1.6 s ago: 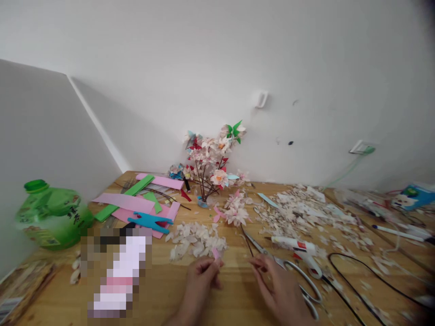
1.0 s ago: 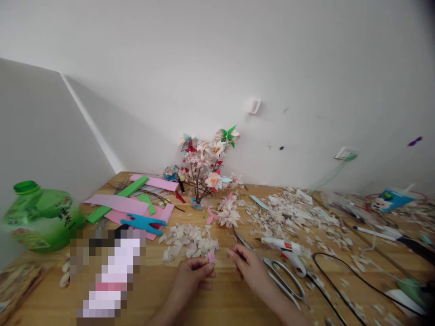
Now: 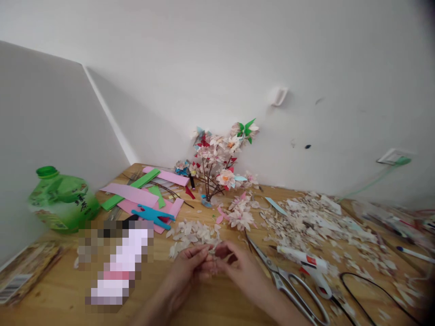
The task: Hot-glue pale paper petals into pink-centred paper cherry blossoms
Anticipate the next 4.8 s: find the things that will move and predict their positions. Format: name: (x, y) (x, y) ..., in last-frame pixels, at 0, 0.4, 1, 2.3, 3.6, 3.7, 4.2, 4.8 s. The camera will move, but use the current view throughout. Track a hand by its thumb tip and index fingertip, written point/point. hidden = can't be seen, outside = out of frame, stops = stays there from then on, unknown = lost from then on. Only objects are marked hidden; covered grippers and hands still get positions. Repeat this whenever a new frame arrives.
pink paper flower centre: (211, 264) (233, 274) stops
left hand: (211, 249)/(211, 246) (210, 249)/(212, 242) (215, 254)/(215, 247) (217, 254)/(210, 241) (211, 249)/(208, 244) (214, 255)/(211, 254) (209, 245)/(206, 262) (232, 289)/(231, 298)
right hand: (217, 263)/(214, 255) (223, 254)/(215, 252) (229, 243)/(228, 245) (224, 249)/(227, 241) (218, 250)/(232, 239) (215, 253)/(228, 244) (216, 262)/(226, 256) (226, 301)/(230, 285)

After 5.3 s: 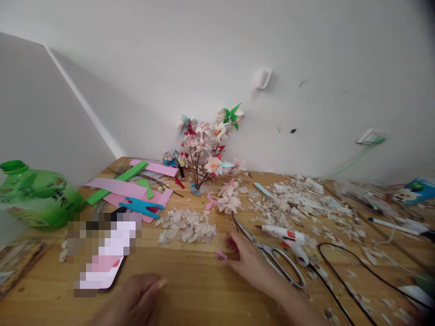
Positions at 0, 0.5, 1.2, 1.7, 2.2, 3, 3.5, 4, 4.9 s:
pink paper flower centre: (222, 256) (207, 248) (193, 243) (173, 230) (181, 223) (199, 260) (193, 260) stops
right hand: (224, 257)/(227, 249) (208, 256)/(213, 241) (198, 250)/(204, 249) (226, 274)/(217, 260) (210, 227)/(206, 217) (215, 234)/(219, 225) (205, 235)/(196, 220) (211, 226)/(209, 217) (211, 238)/(202, 225)

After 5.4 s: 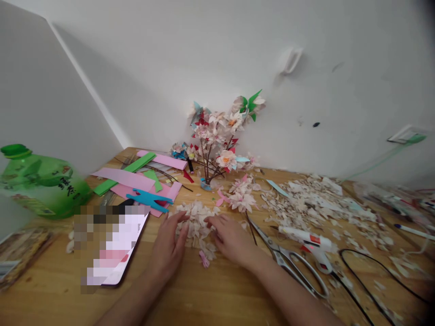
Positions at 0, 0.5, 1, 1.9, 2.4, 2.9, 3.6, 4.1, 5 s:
white hot glue gun: (311, 240) (311, 240) (311, 240) (311, 240) (311, 240) (311, 240) (311, 240) (308, 240) (249, 249)
pale paper petal: hidden hidden hidden (201, 231) (186, 227) (187, 226) (200, 239) stops
left hand: (186, 226)/(188, 215) (184, 226)/(185, 215) (185, 226)/(186, 216) (196, 235)/(188, 220) (186, 223)/(175, 214) (188, 225)/(178, 215) (196, 238)/(186, 222) (197, 240)/(190, 224) (199, 239)/(189, 220)
right hand: (218, 234)/(206, 225) (221, 230)/(212, 219) (213, 231)/(206, 221) (203, 230)/(213, 226) (214, 241)/(217, 233) (221, 238)/(214, 223) (317, 264)/(318, 268) (296, 248)/(297, 245) (235, 259)/(233, 247)

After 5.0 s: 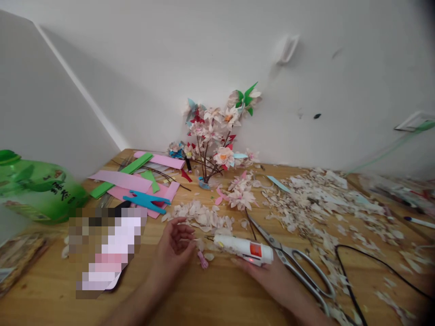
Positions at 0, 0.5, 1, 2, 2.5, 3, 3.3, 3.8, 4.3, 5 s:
white hot glue gun: (248, 249) (253, 250) (252, 251) (252, 252) (252, 252) (253, 252) (251, 252) (264, 252) (258, 256) (264, 262)
left hand: (195, 241)/(185, 221) (194, 248)/(189, 230) (195, 250)/(191, 231) (194, 250)/(189, 232) (194, 251)/(191, 233) (193, 251)/(191, 234) (194, 250)/(192, 233) (188, 244)/(180, 226) (191, 246)/(182, 228) (189, 250)/(181, 234)

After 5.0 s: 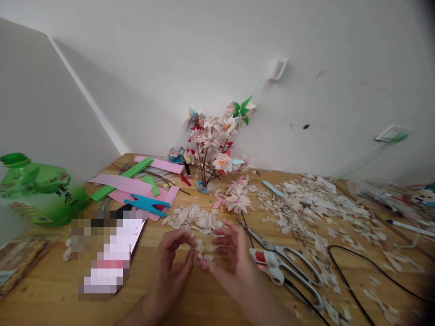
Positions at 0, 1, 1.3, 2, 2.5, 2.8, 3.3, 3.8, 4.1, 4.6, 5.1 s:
pink paper flower centre: (203, 262) (203, 262) (203, 262) (200, 264) (183, 284) (212, 252) (210, 244) (208, 248) (205, 250) (204, 249) (206, 245)
pale paper petal: (199, 246) (198, 240) (198, 240) (188, 234) (176, 224) (191, 234) (201, 245) (201, 247) (200, 247) (199, 245) (203, 243)
left hand: (191, 250)/(185, 233) (192, 241)/(184, 223) (196, 238)/(183, 221) (183, 229)/(173, 214) (173, 219)/(162, 207) (187, 230)/(177, 219) (197, 242)/(187, 229) (199, 247)/(188, 231) (201, 247)/(190, 231) (201, 246)/(191, 230) (205, 248)/(189, 228)
right hand: (208, 259)/(223, 225) (200, 243)/(210, 230) (199, 242)/(211, 230) (201, 257)/(191, 253) (194, 284)/(183, 280) (214, 258)/(220, 230) (207, 249)/(221, 228) (209, 251)/(221, 231) (209, 253)/(218, 234) (211, 254)/(217, 234) (206, 250)/(221, 234)

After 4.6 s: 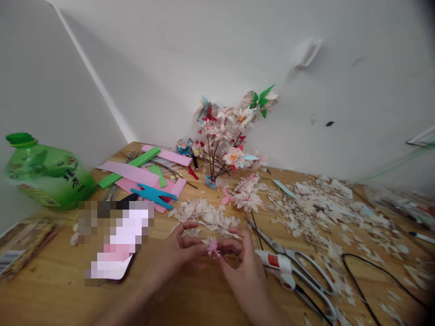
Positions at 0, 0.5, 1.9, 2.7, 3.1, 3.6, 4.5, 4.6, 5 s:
pink paper flower centre: (212, 247) (215, 243) (206, 251) (195, 260) (197, 263) (201, 272) (202, 272) hidden hidden
white hot glue gun: (274, 263) (274, 263) (274, 263) (274, 263) (274, 263) (274, 263) (269, 262) (269, 260) (284, 241)
left hand: (211, 245)/(199, 226) (214, 246)/(197, 224) (182, 218)/(177, 213) (128, 190)/(120, 185) (183, 217)/(184, 221) (202, 251)/(206, 225) (200, 251)/(207, 230) (205, 251)/(210, 230) (209, 255)/(218, 234)
right hand: (219, 252)/(226, 233) (214, 247)/(230, 233) (217, 256)/(215, 240) (214, 273)/(200, 243) (221, 290)/(204, 245) (213, 278)/(214, 241) (265, 273)/(262, 250) (262, 266)/(261, 254) (266, 246)/(261, 237)

